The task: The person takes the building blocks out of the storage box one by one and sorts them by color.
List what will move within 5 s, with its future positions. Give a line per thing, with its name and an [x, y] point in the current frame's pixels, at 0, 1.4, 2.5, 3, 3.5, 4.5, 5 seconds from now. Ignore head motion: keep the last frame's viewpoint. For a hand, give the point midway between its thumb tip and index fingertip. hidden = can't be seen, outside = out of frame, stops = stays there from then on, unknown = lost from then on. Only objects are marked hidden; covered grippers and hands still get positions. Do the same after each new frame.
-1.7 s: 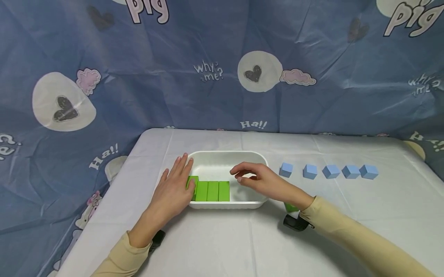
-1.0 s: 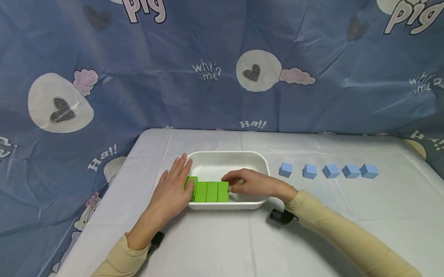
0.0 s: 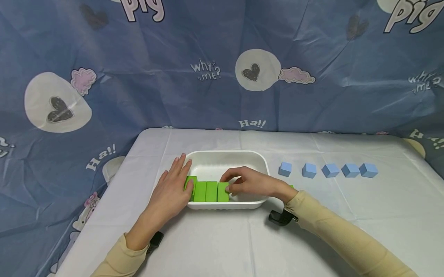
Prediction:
green rectangular block: [223, 192] [228, 179] [260, 173] [281, 173] [299, 177] [318, 196] [319, 196]
right hand: [219, 187] [224, 169] [258, 164] [280, 164] [298, 168] [312, 184] [312, 185]

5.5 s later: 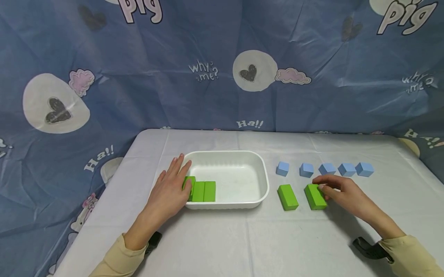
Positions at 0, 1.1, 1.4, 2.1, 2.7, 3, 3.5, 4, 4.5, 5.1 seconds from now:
green rectangular block: [210, 192] [210, 192] [210, 192] [210, 192] [210, 192] [209, 191] [212, 192] [213, 191] [215, 186] [219, 177]
right hand: [311, 184] [282, 162] [261, 164] [221, 176] [208, 183] [206, 187] [208, 186] [208, 183] [209, 176] [215, 168]

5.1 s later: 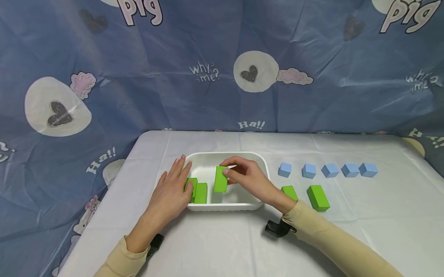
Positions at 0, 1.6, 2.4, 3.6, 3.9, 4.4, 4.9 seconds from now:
green rectangular block: [221, 179] [280, 176] [316, 176] [348, 195] [346, 196] [346, 196] [345, 199]
right hand: [217, 170] [276, 164] [313, 165] [339, 183] [337, 185] [336, 184] [338, 181]

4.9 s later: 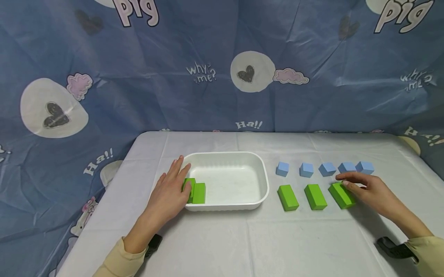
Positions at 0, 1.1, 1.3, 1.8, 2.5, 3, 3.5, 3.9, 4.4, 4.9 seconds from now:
green rectangular block: [200, 193] [200, 193] [200, 193] [200, 193] [200, 193] [200, 193] [199, 193] [203, 193] [205, 193] [207, 185]
right hand: [335, 180] [298, 165] [286, 164] [254, 166] [214, 178] [201, 185] [197, 191] [199, 188] [199, 186] [201, 175]

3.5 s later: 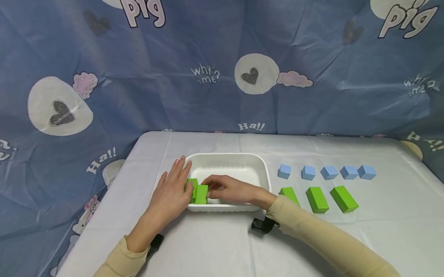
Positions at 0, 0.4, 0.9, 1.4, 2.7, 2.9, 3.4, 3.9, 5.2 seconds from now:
green rectangular block: [201, 194] [205, 194] [208, 193] [210, 185] [240, 175] [248, 174] [267, 172] [291, 170] [352, 170]
right hand: [199, 191] [202, 189] [201, 187] [204, 175] [236, 166] [244, 165] [262, 162] [287, 159] [349, 162]

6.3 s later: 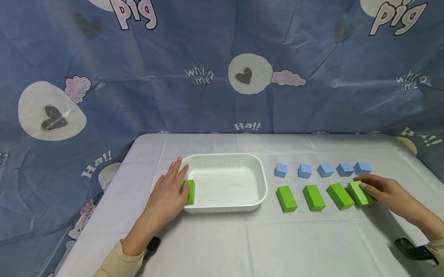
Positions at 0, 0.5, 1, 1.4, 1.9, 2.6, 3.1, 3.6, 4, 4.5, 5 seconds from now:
right hand: [351, 181] [349, 181] [356, 178] [354, 171] [334, 166] [302, 162] [273, 168] [247, 175] [232, 178] [210, 185] [196, 187]

